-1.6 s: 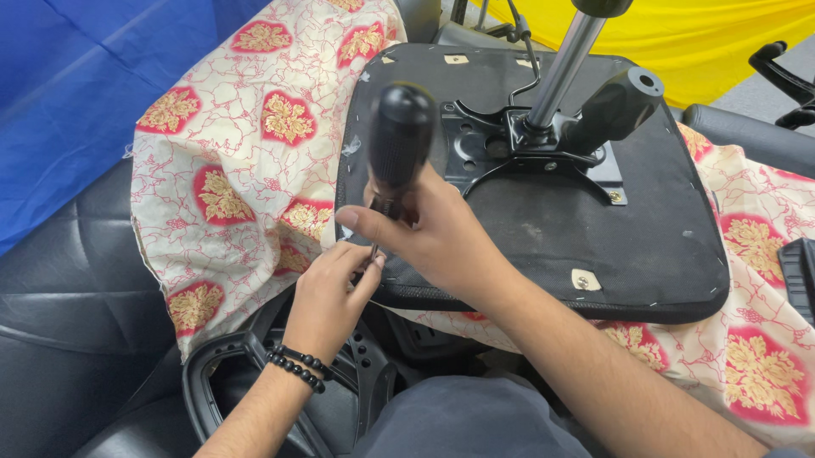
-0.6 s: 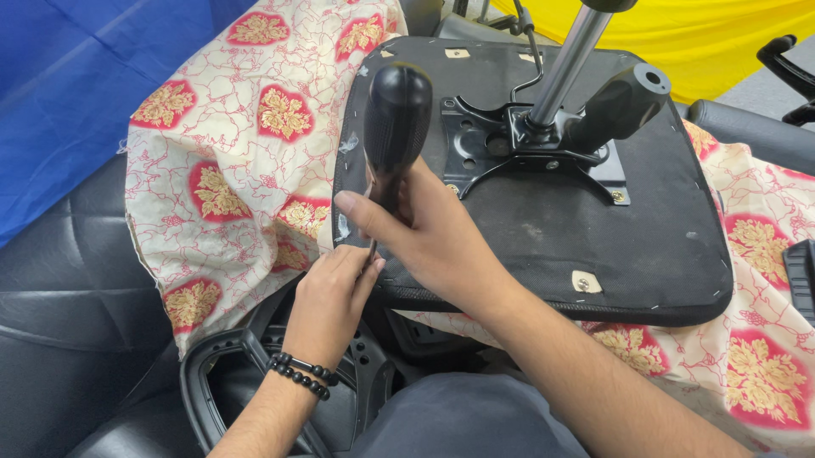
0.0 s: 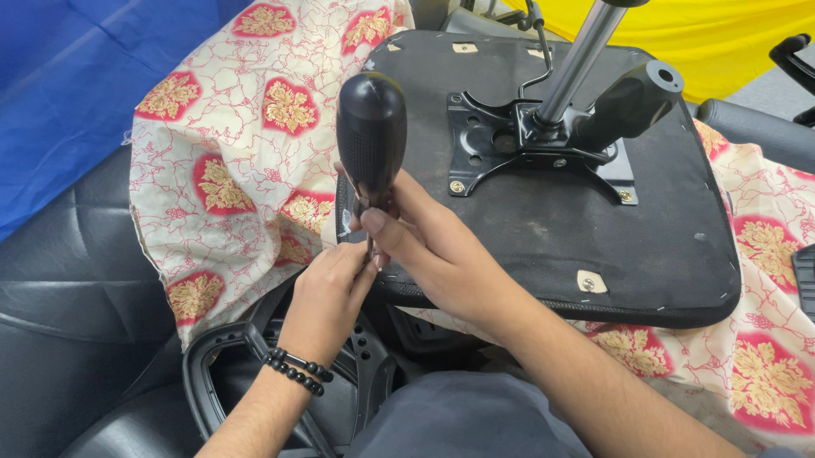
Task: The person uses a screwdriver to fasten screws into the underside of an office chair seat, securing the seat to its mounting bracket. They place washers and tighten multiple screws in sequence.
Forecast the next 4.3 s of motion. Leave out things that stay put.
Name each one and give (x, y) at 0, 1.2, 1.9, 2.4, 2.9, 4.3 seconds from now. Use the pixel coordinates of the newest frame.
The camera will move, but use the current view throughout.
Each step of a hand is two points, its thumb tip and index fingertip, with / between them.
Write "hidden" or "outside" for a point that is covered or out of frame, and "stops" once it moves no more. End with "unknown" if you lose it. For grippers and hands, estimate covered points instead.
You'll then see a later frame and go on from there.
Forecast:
black-handled screwdriver: (372, 155) (391, 131) (374, 141) (402, 147) (380, 140) (365, 154)
right hand: (372, 226)/(356, 170) (398, 191)/(370, 167) (379, 206)/(362, 169) (362, 216)/(354, 175) (361, 218)/(371, 161) (342, 230)/(355, 179)

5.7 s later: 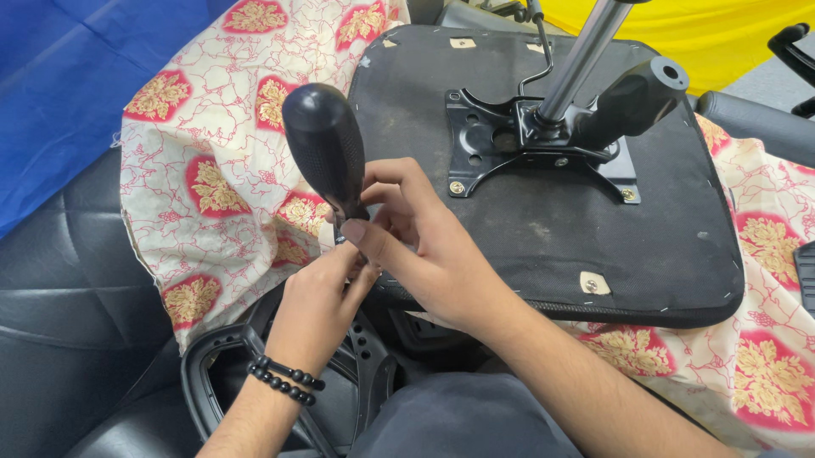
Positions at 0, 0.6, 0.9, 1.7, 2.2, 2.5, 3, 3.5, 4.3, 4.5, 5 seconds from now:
black-handled screwdriver: (331, 163) (384, 171) (418, 176) (363, 156) (365, 148) (513, 103) outside (770, 277) (773, 266) stops
black office chair seat with bracket and gas lift: (537, 176) (537, 176) (537, 176) (537, 176) (537, 176) (537, 176) (537, 176) (537, 176) (537, 176) (537, 176) (499, 176)
brass screw: hidden hidden (368, 271) hidden hidden hidden (354, 283) stops
left hand: (376, 266)/(363, 256) (374, 266)/(365, 259) (383, 277)/(366, 254) (376, 270)/(370, 255) (380, 263)/(369, 254) (388, 276)/(385, 246) (514, 296)/(523, 270) (562, 302)/(561, 278) (436, 179)/(434, 164) (403, 151)/(399, 137) (341, 112)/(317, 114)
right hand: (352, 234)/(350, 185) (338, 231)/(360, 173) (356, 230)/(363, 206) (346, 219)/(363, 190) (360, 218)/(370, 175) (482, 165)/(486, 125) (813, 261)/(807, 241) (752, 288)/(764, 274) (703, 284)/(704, 269) (691, 300)/(716, 283) (705, 294)/(699, 300)

